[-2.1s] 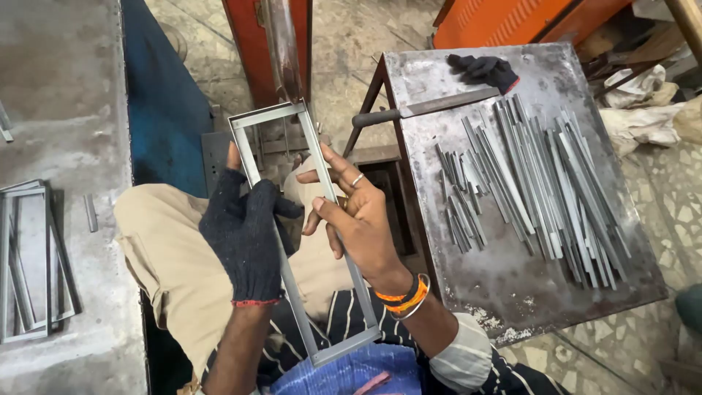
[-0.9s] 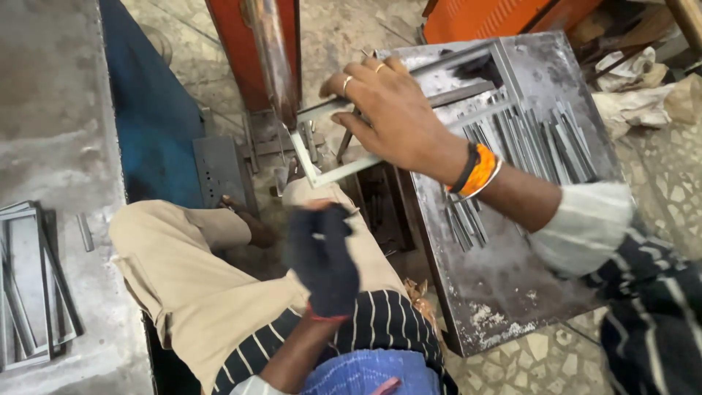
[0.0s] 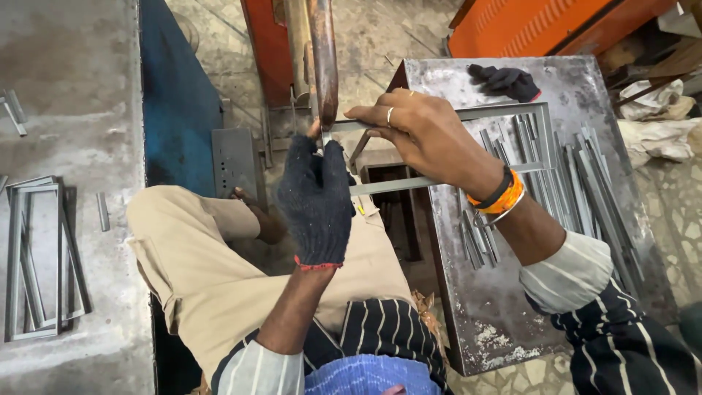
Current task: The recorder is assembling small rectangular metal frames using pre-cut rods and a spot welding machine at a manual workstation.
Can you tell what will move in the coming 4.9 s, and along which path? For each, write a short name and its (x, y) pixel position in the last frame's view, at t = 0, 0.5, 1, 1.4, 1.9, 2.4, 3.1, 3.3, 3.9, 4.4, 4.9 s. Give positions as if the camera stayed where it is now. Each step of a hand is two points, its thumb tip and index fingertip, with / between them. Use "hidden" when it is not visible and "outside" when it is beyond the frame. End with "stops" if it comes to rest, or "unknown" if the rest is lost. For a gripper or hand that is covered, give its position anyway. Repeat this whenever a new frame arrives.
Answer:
rectangular metal frame: (439, 149) (441, 150) (415, 197) (311, 234) (226, 217) (200, 205) (207, 204) (208, 208) (220, 207) (216, 215) (108, 237)
left hand: (336, 148)/(319, 123) (335, 156)/(298, 120) (334, 175)/(334, 182) (338, 186)/(340, 179) (268, 156)/(284, 162) (189, 129)/(232, 189) (185, 130)/(228, 189) (185, 131)/(229, 190) (191, 128)/(233, 188) (219, 139)/(247, 184) (93, 228)/(65, 252)
right hand: (371, 132)/(349, 111) (386, 134)/(351, 117) (367, 164)/(337, 150) (304, 222)/(289, 189) (357, 188)/(363, 148) (320, 173)/(334, 133) (331, 164)/(343, 141) (333, 163)/(343, 139) (334, 157)/(337, 132) (332, 164)/(369, 148) (286, 238)/(307, 238)

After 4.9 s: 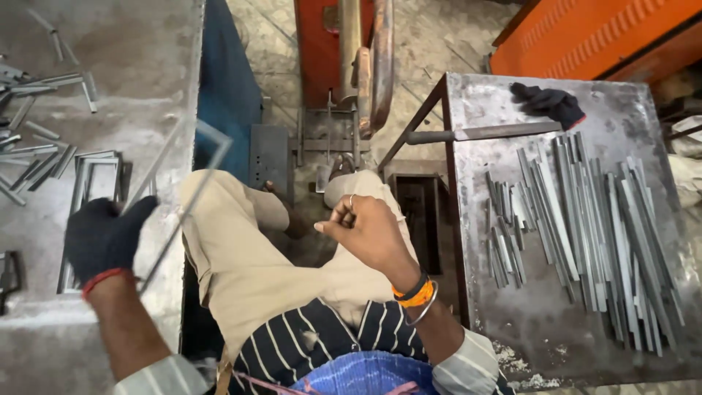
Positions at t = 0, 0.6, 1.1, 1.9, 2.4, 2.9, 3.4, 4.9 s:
rectangular metal frame: (165, 208) (122, 214) stops
long metal strip: hidden hidden (553, 210) (466, 161) (416, 185) (343, 193) (304, 194) (274, 164)
short metal strip: hidden hidden hidden hidden (513, 188) (440, 180) (416, 179) (392, 145)
left hand: (148, 201)/(123, 220) (286, 179)/(279, 174) (461, 198)/(456, 194) (479, 155)/(479, 138) (452, 165)/(456, 151) (391, 183)/(388, 173) (362, 182)/(360, 171) (334, 143)/(329, 139)
right hand: (319, 227)/(339, 229) (437, 213)/(444, 217) (554, 208)/(554, 209) (492, 195)/(488, 197) (496, 187)/(500, 193) (433, 187)/(444, 163) (407, 185)/(414, 158) (389, 156)/(421, 105)

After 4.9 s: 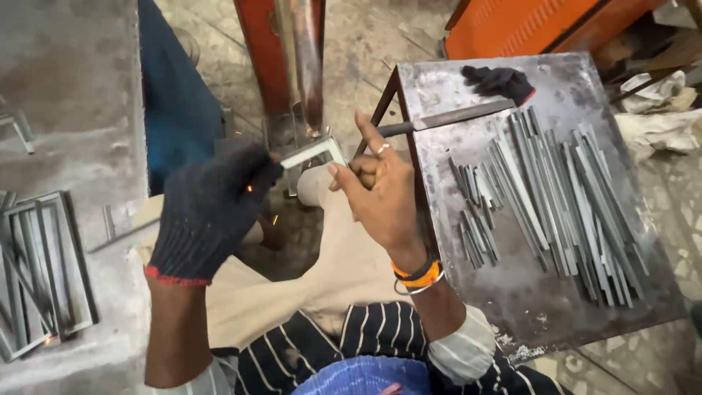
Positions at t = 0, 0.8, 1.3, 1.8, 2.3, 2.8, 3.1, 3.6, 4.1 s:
rectangular metal frame: (219, 192) (490, 214) (519, 191) (519, 182) (520, 175) (407, 186) (412, 172) (421, 143) (422, 143)
short metal strip: hidden hidden hidden hidden hidden hidden (312, 172) (311, 153) (312, 152)
left hand: (272, 165)/(268, 161) (413, 201)/(408, 198) (429, 202)/(423, 197) (438, 207)/(433, 202) (436, 207)/(432, 203) (383, 187)/(365, 148) (319, 188)/(303, 150) (317, 168)/(301, 133) (316, 165)/(304, 134)
right hand: (335, 169)/(361, 112) (472, 207)/(464, 196) (499, 170)/(507, 166) (495, 170)/(506, 165) (498, 161)/(511, 156) (378, 180)/(387, 184) (385, 163)/(394, 153) (363, 142)/(373, 131) (366, 148)/(375, 131)

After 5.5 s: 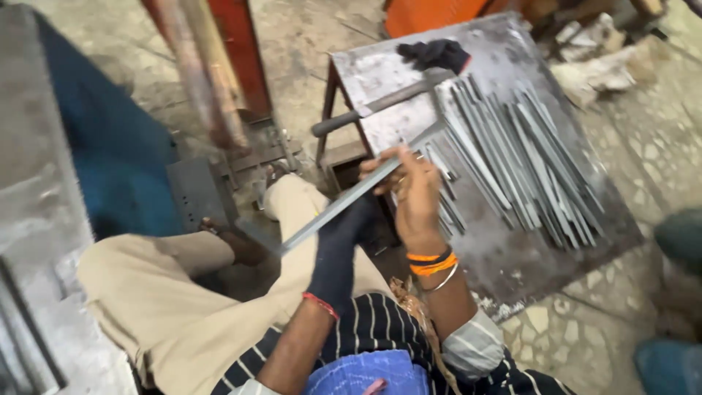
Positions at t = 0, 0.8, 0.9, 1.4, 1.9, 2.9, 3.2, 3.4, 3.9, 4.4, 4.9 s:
rectangular metal frame: (351, 197) (371, 209) (373, 211) (358, 208) (305, 259) (261, 269) (261, 266) (258, 248) (287, 245) (281, 222) (330, 108)
long metal strip: hidden (475, 168) (474, 164) (493, 155) (351, 234) (295, 246) (297, 246) (293, 227) (316, 217) (305, 198) hidden
left hand: (366, 208)/(370, 206) (357, 193)/(357, 197) (361, 194)/(361, 199) (347, 185)/(337, 163) (271, 237)/(224, 192) (214, 243)/(170, 203) (215, 240)/(170, 200) (223, 233)/(170, 195) (239, 244)/(182, 219) (254, 233)/(187, 220) (243, 200)/(219, 194)
right hand: (410, 149)/(389, 157) (467, 157)/(468, 159) (467, 155)/(470, 156) (492, 136)/(506, 127) (337, 221)/(336, 172) (276, 233)/(267, 180) (274, 231)/(265, 176) (277, 217)/(264, 165) (296, 212)/(269, 163) (287, 203)/(252, 148) (259, 129)/(246, 111)

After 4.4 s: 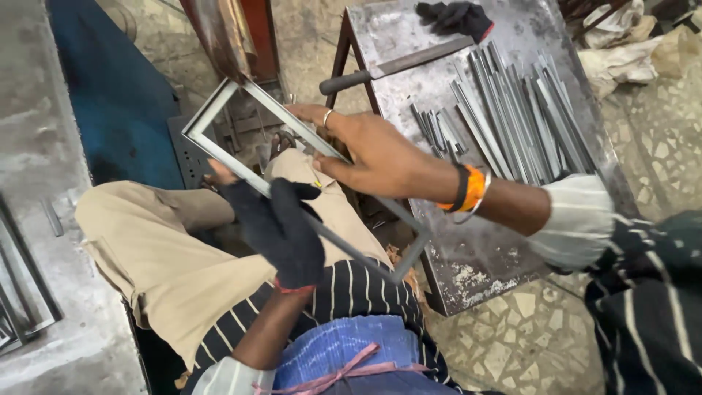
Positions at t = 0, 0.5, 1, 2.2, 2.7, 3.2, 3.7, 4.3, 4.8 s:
rectangular metal frame: (307, 178) (367, 59) (376, 84) (383, 96) (276, 211) (176, 185) (109, 181) (89, 169) (106, 172)
left hand: (278, 186)/(212, 164) (271, 150)/(248, 140) (280, 117)/(256, 89) (289, 120)/(242, 96) (321, 166)/(303, 150) (256, 141)/(261, 132) (101, 106)/(160, 168) (105, 87)/(150, 149) (113, 100)/(153, 155)
right hand: (315, 158)/(285, 96) (295, 76)/(283, 55) (316, 82)/(287, 72) (323, 92)/(301, 79) (225, 188)/(186, 173) (330, 135)/(330, 112) (298, 125)/(295, 105) (274, 117)/(272, 92) (275, 121)/(275, 96)

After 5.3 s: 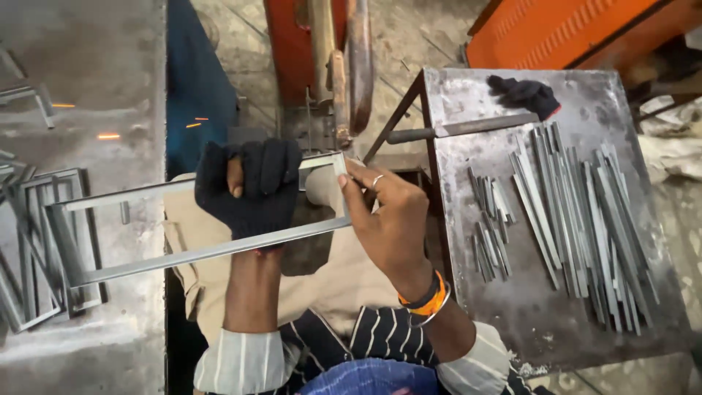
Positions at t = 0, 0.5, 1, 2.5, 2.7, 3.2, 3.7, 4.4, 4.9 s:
rectangular metal frame: (203, 219) (130, 228) outside hidden hidden hidden hidden hidden hidden
long metal strip: hidden hidden hidden (418, 196) (399, 181) (376, 206) (321, 207) (239, 207) (204, 185)
short metal strip: hidden hidden hidden hidden hidden (521, 157) (440, 182) (367, 185) (343, 158)
left hand: (210, 145)/(230, 193) (122, 227)/(101, 245) (147, 220)/(136, 218) (422, 172)/(430, 176) (416, 163)/(417, 174) (414, 179)/(406, 180) (378, 186)/(372, 179) (313, 188)/(306, 180) (289, 155)/(282, 148)
right hand: (344, 174)/(349, 159) (273, 252)/(272, 227) (297, 244)/(298, 222) (465, 186)/(466, 189) (506, 170)/(511, 170) (520, 159)/(523, 161) (440, 189)/(449, 164) (365, 199)/(365, 160) (340, 175)/(342, 136)

